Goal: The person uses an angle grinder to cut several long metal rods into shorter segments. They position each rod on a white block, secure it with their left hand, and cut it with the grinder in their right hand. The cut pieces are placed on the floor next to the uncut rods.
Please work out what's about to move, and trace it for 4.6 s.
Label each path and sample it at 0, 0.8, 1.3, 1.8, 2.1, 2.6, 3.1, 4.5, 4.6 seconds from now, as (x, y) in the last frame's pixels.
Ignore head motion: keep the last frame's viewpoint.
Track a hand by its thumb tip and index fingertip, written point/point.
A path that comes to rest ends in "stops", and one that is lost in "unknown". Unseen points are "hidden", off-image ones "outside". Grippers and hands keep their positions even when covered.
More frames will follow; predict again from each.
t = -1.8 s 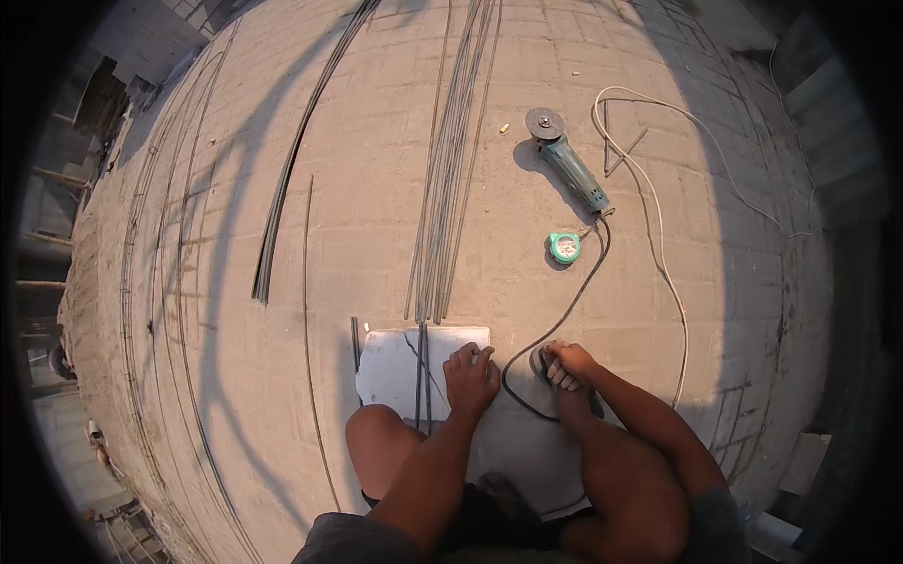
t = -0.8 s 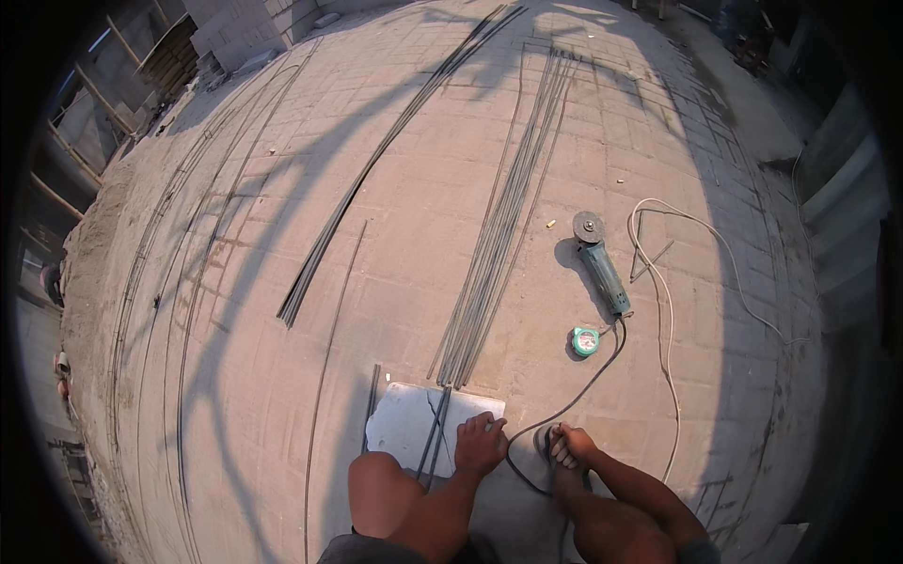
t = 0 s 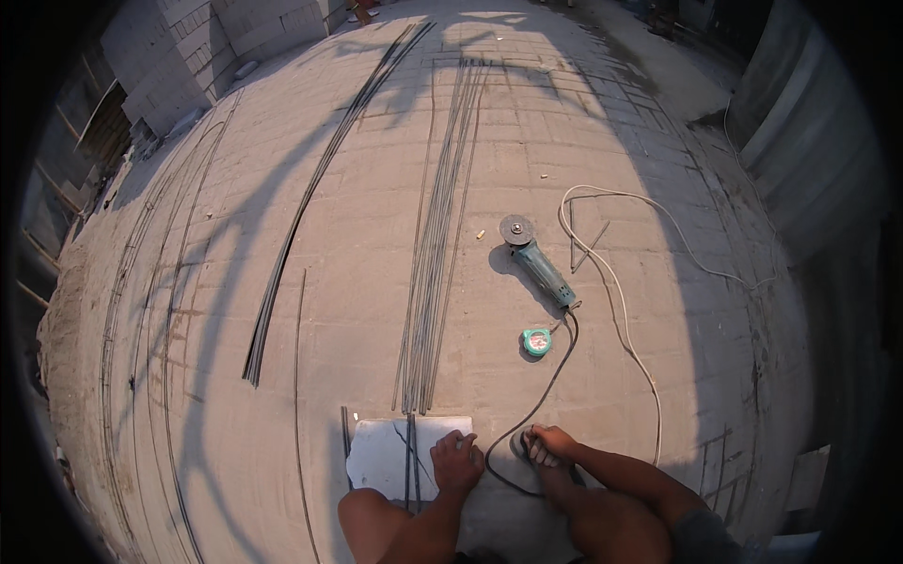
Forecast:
left hand: (476, 449)/(474, 437) (462, 440)/(455, 430) (459, 437)/(453, 425) (461, 439)/(453, 427) (457, 436)/(449, 423) (469, 444)/(463, 433) (475, 449)/(473, 437) (494, 432)/(490, 431) (494, 429)/(490, 430)
right hand: (534, 425)/(529, 448) (510, 421)/(508, 443) (497, 401)/(488, 410) (518, 428)/(503, 434) (509, 424)/(510, 439) (522, 425)/(522, 443) (526, 430)/(534, 454) (382, 474)/(392, 471) (384, 472)/(389, 470)

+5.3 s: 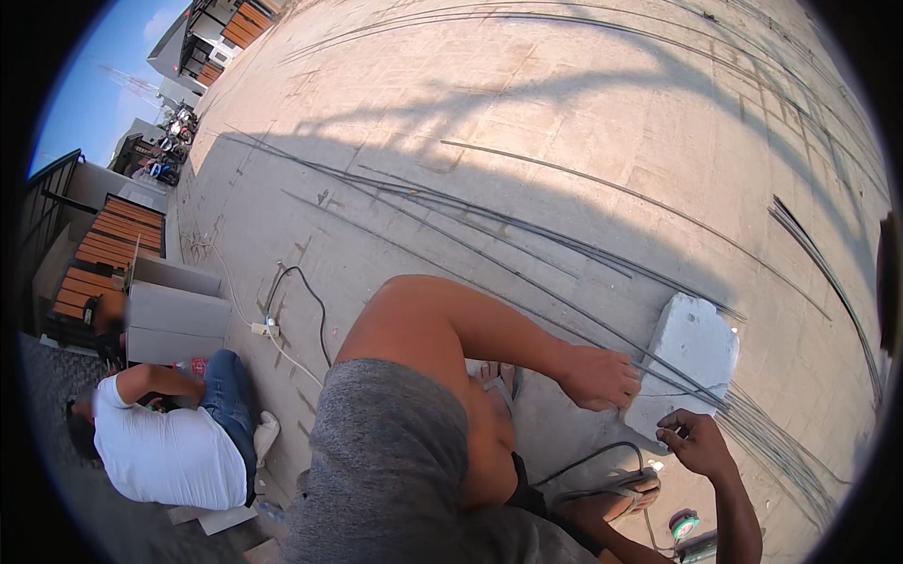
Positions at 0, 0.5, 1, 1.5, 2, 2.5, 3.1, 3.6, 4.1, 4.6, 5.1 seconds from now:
pair of shorter steel rods: (522, 292) (560, 317) (539, 299) (528, 297) (514, 281) (503, 208) (518, 215) (514, 222) (518, 218) (526, 195) (521, 191)
pair of long steel rods: (515, 226) (515, 226) (515, 226) (515, 226) (515, 226) (515, 226) (515, 226) (515, 226) (515, 226) (515, 226) (548, 240)
left hand: (603, 408)/(616, 406) (578, 349)/(581, 326) (589, 339)/(576, 328) (595, 355)/(583, 347) (564, 321)/(542, 310) (559, 236)/(540, 226) (549, 241)/(547, 234) (558, 239)/(552, 229) (565, 244)/(555, 229) (572, 196)/(572, 184) (557, 250)/(557, 239)
right hand: (659, 435)/(665, 430) (611, 479)/(619, 464) (626, 430)/(633, 414) (649, 383)/(650, 360) (622, 365)/(617, 343) (613, 404)/(609, 387) (611, 412)/(611, 400) (631, 249)/(630, 226) (616, 260)/(637, 258) (659, 255)/(659, 234) (663, 293)/(663, 280)

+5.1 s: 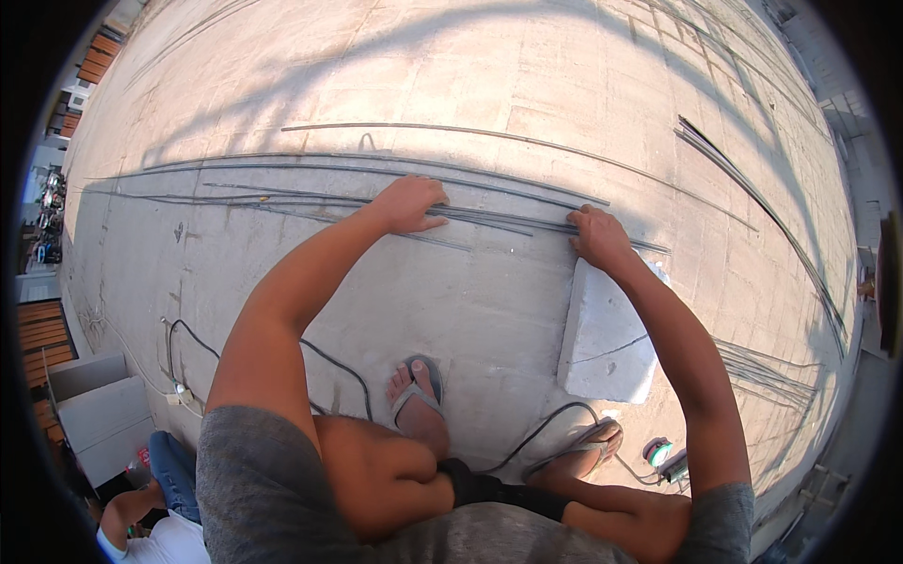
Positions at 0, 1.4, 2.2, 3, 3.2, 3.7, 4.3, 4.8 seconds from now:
pair of long steel rods: (430, 211) (391, 250) (502, 289) (630, 343) (642, 352) (618, 355) (626, 357) (645, 366)
left hand: (443, 218)/(441, 205) (446, 268)/(426, 260) (466, 292)/(444, 276) (450, 302)/(438, 300) (482, 320)/(467, 317) (588, 366)/(554, 366) (447, 336)/(430, 332) (413, 310)/(401, 307)
right hand: (576, 239)/(573, 224) (505, 281)/(525, 280) (687, 354)/(698, 351) (741, 375)/(746, 376) (741, 377)/(746, 373) (589, 391)/(600, 372) (686, 392)/(695, 389) (735, 396)/(739, 397)

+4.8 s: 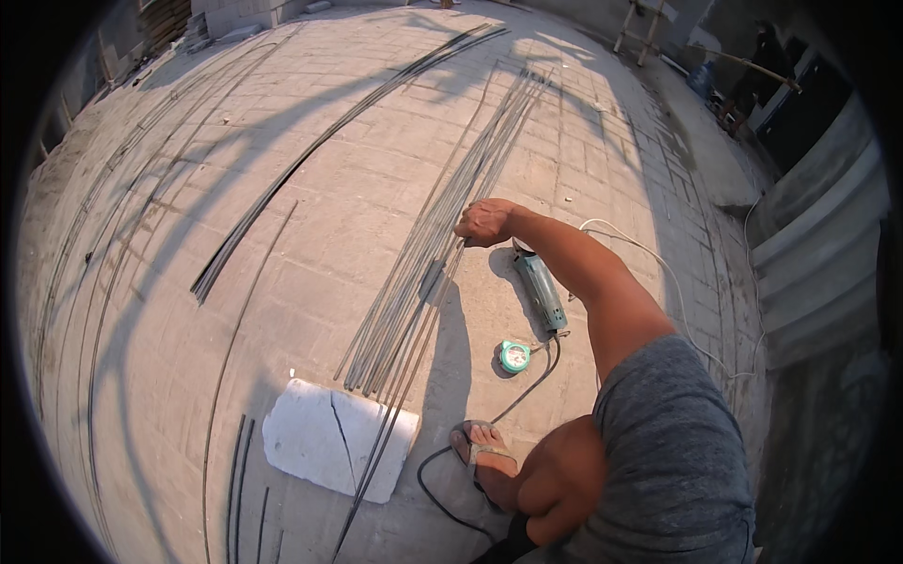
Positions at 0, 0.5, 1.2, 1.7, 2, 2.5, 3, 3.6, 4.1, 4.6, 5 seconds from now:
teal angle grinder: (538, 285) (538, 285) (538, 285) (538, 285) (538, 285) (538, 285) (538, 285) (535, 267) (456, 301) (197, 483) (293, 488)
pair of long steel rods: (399, 388) (391, 377) (372, 378) (373, 383) (379, 394) (378, 422) (375, 419) (369, 418) (351, 431) stops
left hand: outside (323, 539)/(329, 548) (330, 475)/(329, 508) (341, 462)/(339, 489) (353, 484)/(344, 486) (338, 510)/(331, 524) (336, 509)/(332, 519) (319, 502)/(317, 509) (314, 465)/(309, 463) (301, 455)/(306, 385) (345, 454)/(386, 453)
right hand: (466, 243)/(470, 234) (467, 215)/(467, 211) (452, 223)/(453, 221) (446, 238)/(448, 235) (452, 235)/(451, 232) (453, 240)/(454, 232) (449, 236)/(450, 229) (538, 281)/(568, 264) (483, 293)/(487, 295) (270, 339)/(281, 319) (387, 338)/(351, 290)

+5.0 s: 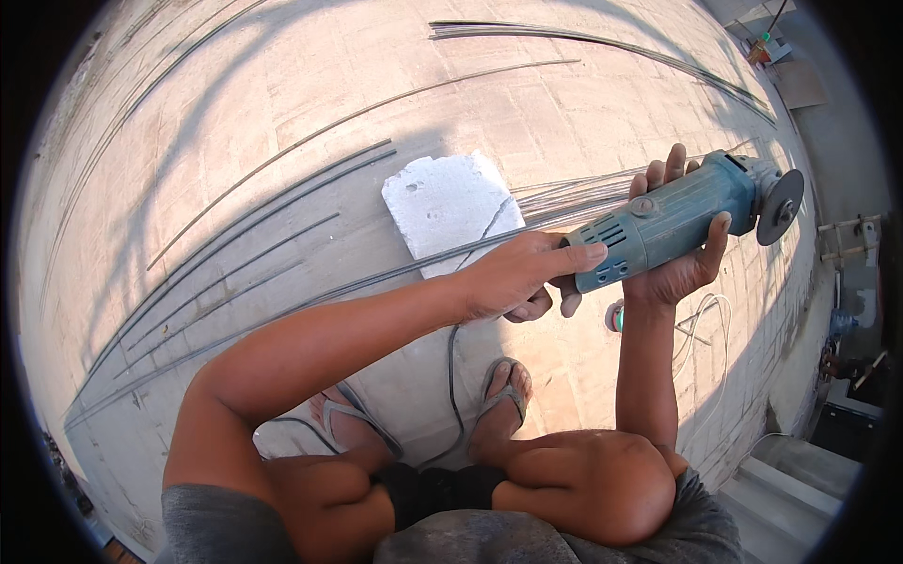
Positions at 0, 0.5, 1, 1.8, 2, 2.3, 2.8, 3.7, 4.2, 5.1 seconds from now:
teal angle grinder: (677, 219) (756, 260) (696, 243) (681, 190) (672, 199) (671, 219) (652, 235) (589, 268) (533, 256) (521, 260)
pair of long steel rods: (473, 247) (473, 247) (473, 247) (473, 247) (473, 247) (473, 247) (473, 247) (502, 236) (458, 244) (456, 239)
left hand: (604, 244)/(587, 280) (498, 421)/(463, 408) (574, 320)/(565, 286) (621, 293)/(596, 218) (614, 295)/(595, 216) (609, 275)/(608, 245) (594, 304)/(581, 317) (399, 269)/(387, 271) (396, 270)/(386, 278) (395, 265)/(385, 269)
right hand: (722, 213)/(690, 162) (794, 255)/(773, 212) (694, 238)/(669, 194) (641, 203)/(631, 170) (645, 186)/(626, 170) (656, 189)/(636, 182) (628, 230)/(615, 218) (551, 289)/(572, 275) (506, 290)/(538, 272) (497, 296)/(530, 276)

